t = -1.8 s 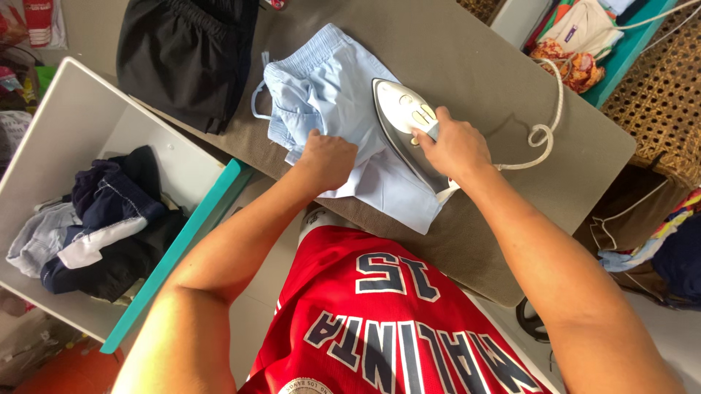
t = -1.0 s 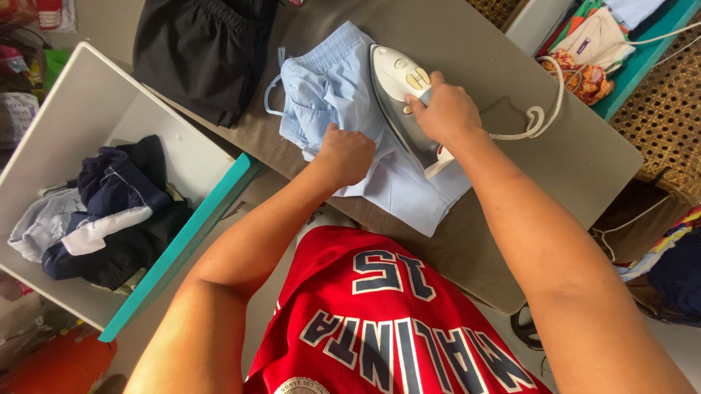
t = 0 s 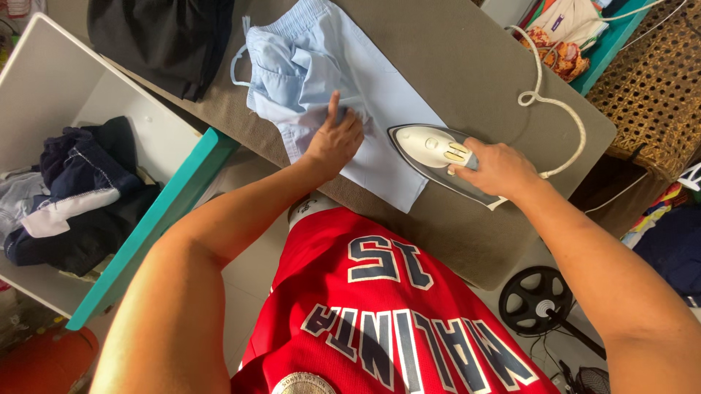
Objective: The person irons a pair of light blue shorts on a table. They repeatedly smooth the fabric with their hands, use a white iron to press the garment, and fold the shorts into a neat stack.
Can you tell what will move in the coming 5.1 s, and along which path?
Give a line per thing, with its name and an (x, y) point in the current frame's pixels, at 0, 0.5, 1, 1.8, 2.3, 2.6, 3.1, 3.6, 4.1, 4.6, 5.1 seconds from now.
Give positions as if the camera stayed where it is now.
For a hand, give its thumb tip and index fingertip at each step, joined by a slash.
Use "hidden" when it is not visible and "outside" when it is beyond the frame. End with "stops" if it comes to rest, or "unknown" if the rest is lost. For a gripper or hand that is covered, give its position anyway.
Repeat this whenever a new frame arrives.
white clothes iron: (441, 158) (444, 158) (415, 135) (421, 148) (416, 143) (455, 165) (415, 115) (474, 186) (454, 206) (411, 193) (399, 177)
light blue shorts: (340, 98) (342, 97) (341, 90) (349, 101) (347, 99) (349, 100) (347, 100) (358, 97) (358, 97) (373, 99) (382, 94)
left hand: (350, 146)/(355, 130) (350, 149)/(349, 141) (328, 137)/(335, 130) (314, 125)/(322, 115) (318, 122)/(321, 115) (317, 144)/(336, 129) (330, 50)/(344, 39) (368, 173)/(383, 162) (356, 175)/(373, 160) (338, 96)/(361, 81) (284, 90)/(283, 65)
right hand: (450, 171)/(468, 151) (453, 172)/(468, 153) (421, 145)/(437, 128) (428, 160)/(441, 142) (426, 154)/(438, 133) (459, 173)/(479, 159) (416, 119)/(438, 104) (475, 192)/(499, 191) (457, 220)/(480, 217) (417, 208)/(435, 197) (403, 192)/(421, 184)

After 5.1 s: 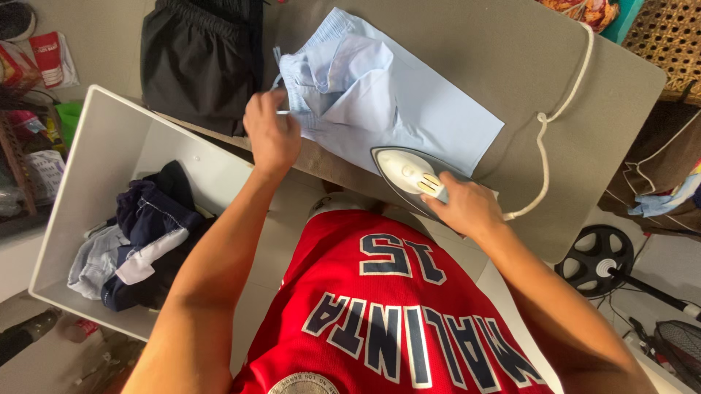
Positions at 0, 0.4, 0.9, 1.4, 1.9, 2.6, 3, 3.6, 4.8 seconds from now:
white clothes iron: (418, 181) (383, 170) (421, 186) (416, 189) (328, 169) (420, 187) (420, 181) (406, 184) (544, 200)
light blue shorts: (386, 101) (384, 104) (382, 103) (379, 104) (378, 103) (381, 103) (382, 107) (387, 108) (380, 115)
left hand: (290, 119)/(284, 97) (306, 137)/(288, 133) (299, 128)/(287, 131) (298, 131)/(290, 130) (293, 130)/(291, 129) (291, 128)/(287, 131) (290, 129)/(287, 131) (293, 130)/(290, 136) (287, 131)/(285, 129)
right hand: (424, 196)/(443, 183) (395, 184)/(413, 172) (431, 197)/(456, 184) (433, 199)/(458, 191) (355, 179)/(372, 162) (433, 198)/(457, 184) (424, 193)/(447, 184) (412, 199)/(430, 180) (546, 215)/(559, 209)

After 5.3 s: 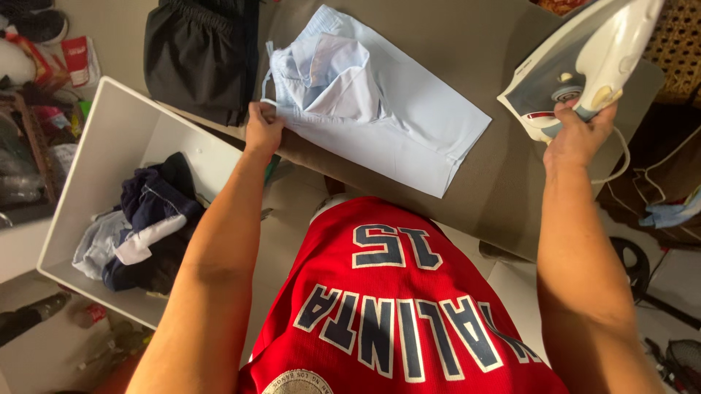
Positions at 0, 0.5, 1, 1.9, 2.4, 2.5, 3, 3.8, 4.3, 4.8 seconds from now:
white clothes iron: (580, 71) (569, 127) (579, 123) stops
light blue shorts: (375, 105) (376, 109) (379, 106) (394, 108) (398, 119) (400, 121) (400, 114) (396, 106) (399, 101) (400, 103)
left hand: (284, 119)/(268, 107) (334, 52)/(335, 42) (395, 176)/(409, 166) (309, 73)/(286, 57) (318, 120)/(311, 118) (318, 119)/(311, 119) (313, 103)/(306, 100) (339, 47)/(323, 40) (339, 20)/(324, 11) (318, 130)/(314, 108)
right hand: (554, 110)/(600, 82) (533, 155)/(551, 151) (506, 187)/(524, 184) (463, 156)/(473, 153) (475, 182)/(485, 177) (470, 186)/(483, 180) (466, 189)/(485, 176) (481, 136)/(486, 138) (473, 153)/(490, 149) (444, 189)/(452, 185)

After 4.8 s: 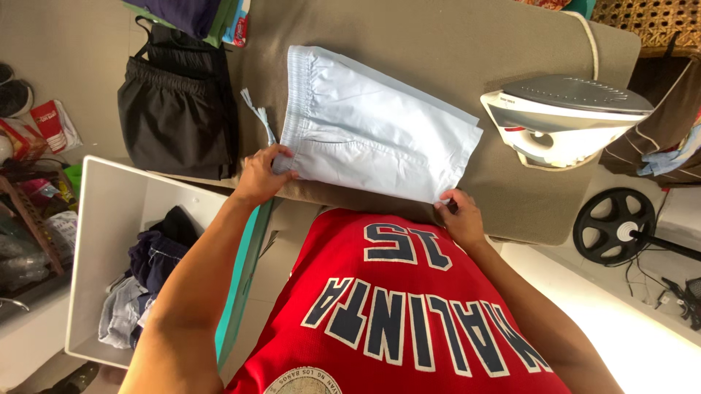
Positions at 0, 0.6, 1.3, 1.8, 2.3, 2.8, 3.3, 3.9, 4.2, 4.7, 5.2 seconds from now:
light blue shorts: (375, 129) (375, 129) (358, 33) (348, 94) (348, 102) (315, 160) (337, 142) (342, 138) (339, 132) (332, 136) (332, 136)
left hand: (298, 174)/(289, 154) (298, 171)/(276, 158) unknown
right hand: (436, 203)/(444, 197) (433, 199)/(446, 195) (541, 40)/(549, 36) (433, 149)/(433, 143) (448, 147)/(450, 136) (472, 139)/(476, 138) (429, 129)/(440, 125) (430, 124)/(439, 122) (432, 124)/(441, 122) (433, 160)/(414, 136) (433, 166)/(419, 152)

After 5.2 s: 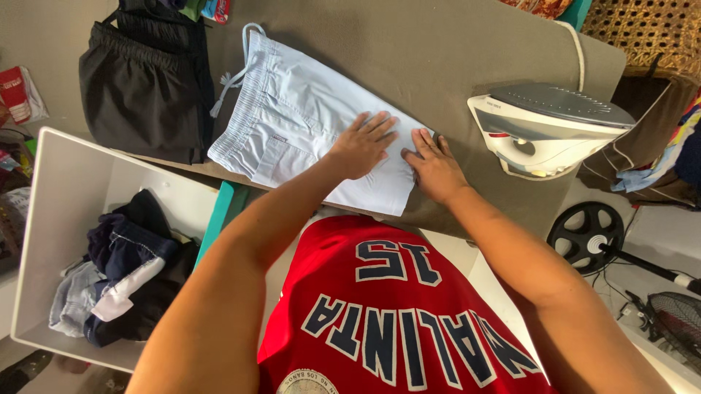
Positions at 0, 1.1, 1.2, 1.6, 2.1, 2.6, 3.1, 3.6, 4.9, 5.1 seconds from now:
white clothes iron: (547, 127) (545, 107) (545, 85) (423, 130) (370, 114) (429, 158) (356, 117) (392, 143) (458, 162) (501, 159)
left hand: (379, 144)/(399, 124) (389, 134)/(378, 100) (360, 123)/(353, 98) (288, 97)/(263, 69) (263, 81)/(246, 76) (263, 78)/(245, 75) (263, 74)/(245, 72) (273, 67)/(249, 55) (280, 77)/(257, 44) (341, 137)/(335, 105)
right hand: (418, 169)/(405, 154) (521, 139)/(547, 125) (526, 129)/(552, 112) (445, 138)/(457, 115) (385, 110)/(400, 94) (449, 158)/(462, 142) (372, 114)/(385, 96) (412, 145)/(425, 129) (486, 172)/(493, 145) (519, 168)/(527, 147)

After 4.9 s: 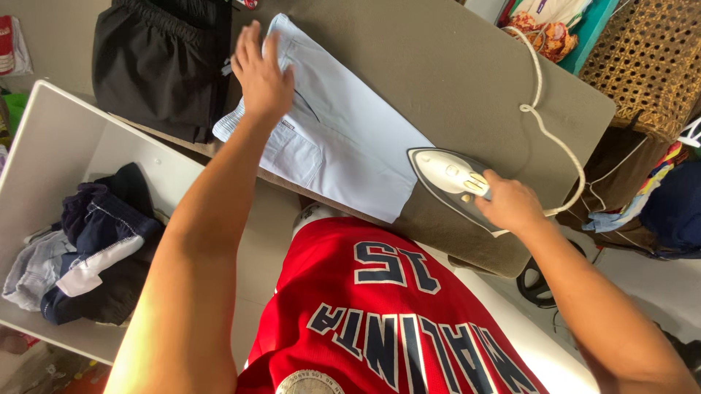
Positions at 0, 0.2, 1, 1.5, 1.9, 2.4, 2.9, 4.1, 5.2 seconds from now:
white clothes iron: (456, 186) (497, 191) (556, 165) (542, 171) stops
light blue shorts: (326, 125) (326, 125) (326, 125) (326, 125) (329, 136) (351, 88) (341, 97) (330, 86) (325, 91)
left hand: (295, 74)/(279, 37) (345, 143)/(345, 111) (372, 164)/(374, 139) (280, 75)/(304, 41) (279, 61)/(298, 44) (263, 15)/(269, 1) (247, 11)/outside (368, 109)/(368, 113) (362, 92)/(359, 91)
right hand: (476, 200)/(486, 175) (507, 201)/(516, 183) (521, 180)/(544, 173) (451, 212)/(466, 212) (408, 155)/(428, 136) (449, 134)/(463, 126) (460, 114)/(474, 100) (394, 170)/(402, 166) (397, 178)/(394, 168)

